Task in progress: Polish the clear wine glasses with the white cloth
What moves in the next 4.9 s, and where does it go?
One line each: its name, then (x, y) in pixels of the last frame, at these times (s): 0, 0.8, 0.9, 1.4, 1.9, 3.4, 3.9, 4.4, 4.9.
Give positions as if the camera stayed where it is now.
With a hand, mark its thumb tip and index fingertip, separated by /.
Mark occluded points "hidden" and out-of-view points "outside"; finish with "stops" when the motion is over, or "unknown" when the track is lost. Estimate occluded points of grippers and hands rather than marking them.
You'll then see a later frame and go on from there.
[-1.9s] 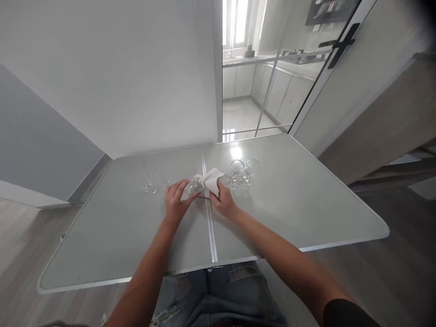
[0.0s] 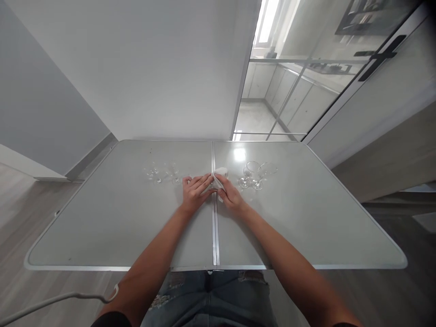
white cloth: (220, 177) (220, 187) (222, 189) (221, 187) (221, 187) (232, 179) (233, 182) (229, 184) (233, 178)
clear wine glass: (213, 183) (215, 186) (216, 187) (216, 186) (216, 186) (225, 180) (226, 182) stops
left hand: (214, 188)/(214, 178) (218, 193)/(216, 181) (219, 193)/(217, 180) (219, 192)/(216, 179) (219, 192)/(216, 178) (223, 195)/(220, 191) (223, 197)/(219, 201) (223, 198)/(218, 205) (216, 192)/(215, 193)
right hand: (220, 191)/(216, 176) (221, 187)/(216, 176) (223, 186)/(218, 176) (224, 186)/(219, 174) (223, 189)/(219, 175) (223, 188)/(233, 169) (223, 188)/(231, 175) (226, 189)/(228, 175) (227, 192)/(227, 178)

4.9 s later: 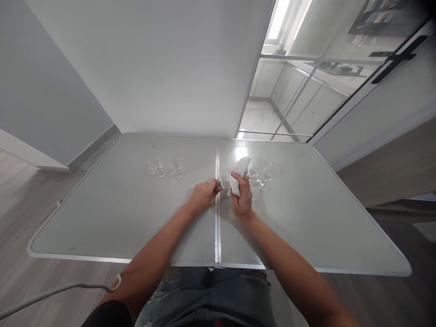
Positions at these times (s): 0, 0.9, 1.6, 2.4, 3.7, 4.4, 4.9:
white cloth: (238, 175) (228, 186) (223, 186) (216, 200) (223, 210) (221, 195) (220, 211)
clear wine glass: (228, 182) (217, 177) (218, 179) (210, 178) (208, 180) stops
left hand: (220, 189)/(218, 190) (220, 187)/(222, 186) (216, 187)/(214, 185) (215, 181)/(212, 167) (212, 185)/(211, 175) (213, 183)/(209, 173) (205, 183)/(206, 172)
right hand: (231, 189)/(232, 175) (235, 181)/(220, 181) (222, 184)/(220, 177) (216, 195)/(221, 189) (217, 199)/(220, 198) (217, 198)/(222, 197) (218, 190)/(215, 189)

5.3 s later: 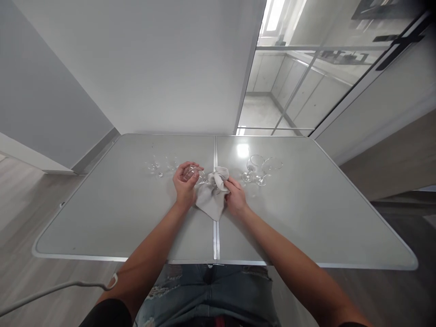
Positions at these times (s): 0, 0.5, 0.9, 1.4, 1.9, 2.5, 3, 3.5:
white cloth: (213, 193) (227, 172) (223, 181) (225, 180) (215, 185) (215, 188) (212, 201) (226, 203)
clear wine glass: (194, 174) (216, 191) (196, 182) (198, 182) (194, 178) (195, 180) (194, 174) (211, 178)
left hand: (199, 174)/(192, 165) (226, 193)/(223, 183) (211, 179)/(204, 178) (215, 178)/(207, 177) (211, 176)/(203, 175) (212, 177)/(204, 175) (204, 171)/(200, 172) (218, 186)/(215, 180)
right hand: (224, 178)/(220, 176) (227, 178)/(227, 175) (229, 177)/(232, 171) (223, 181)/(226, 175) (216, 186)/(213, 177) (217, 186)/(213, 178) (219, 191)/(216, 199) (218, 190)/(215, 184)

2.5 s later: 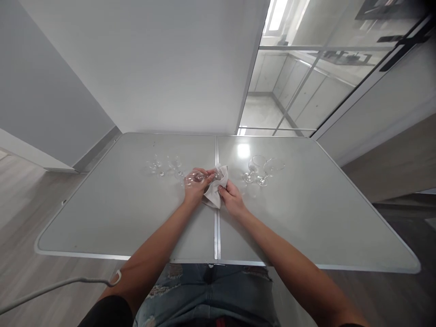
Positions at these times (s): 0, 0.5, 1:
white cloth: (217, 187) (213, 201) (227, 203)
clear wine glass: (197, 179) (195, 174) (213, 177)
left hand: (214, 176)/(206, 175) (206, 171)/(201, 171) (220, 185)/(216, 180)
right hand: (218, 185)/(214, 178) (221, 191)/(218, 199) (219, 189)/(216, 184)

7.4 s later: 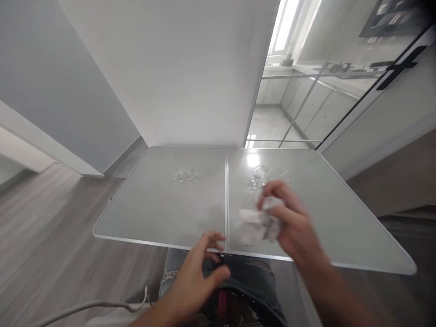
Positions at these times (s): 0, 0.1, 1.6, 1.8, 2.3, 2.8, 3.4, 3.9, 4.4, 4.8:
white cloth: (259, 223) (232, 213) hidden hidden hidden (221, 200) (225, 183) (229, 179) (228, 184) (229, 186)
clear wine glass: (194, 174) (194, 174) (194, 174) (194, 174) (194, 174) (194, 174) (192, 176) (214, 185) (219, 185) (221, 186)
left hand: (224, 265)/(219, 235) (231, 227)/(224, 208) (256, 217)/(239, 196) unknown
right hand: (256, 204)/(257, 194) (244, 205)/(243, 192) unknown

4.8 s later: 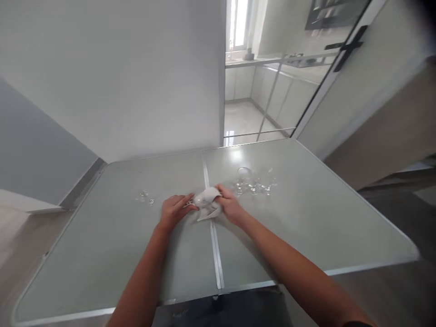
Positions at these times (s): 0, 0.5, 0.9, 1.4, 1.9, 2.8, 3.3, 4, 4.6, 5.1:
right hand: (213, 197)/(216, 196) (215, 213)/(215, 212) (212, 199)/(217, 199) (211, 202)/(216, 202) (214, 208)/(218, 208) (216, 207)/(213, 204) (213, 194)/(216, 196) (216, 199)/(219, 199) (213, 195)/(213, 193) (214, 204)/(215, 204)

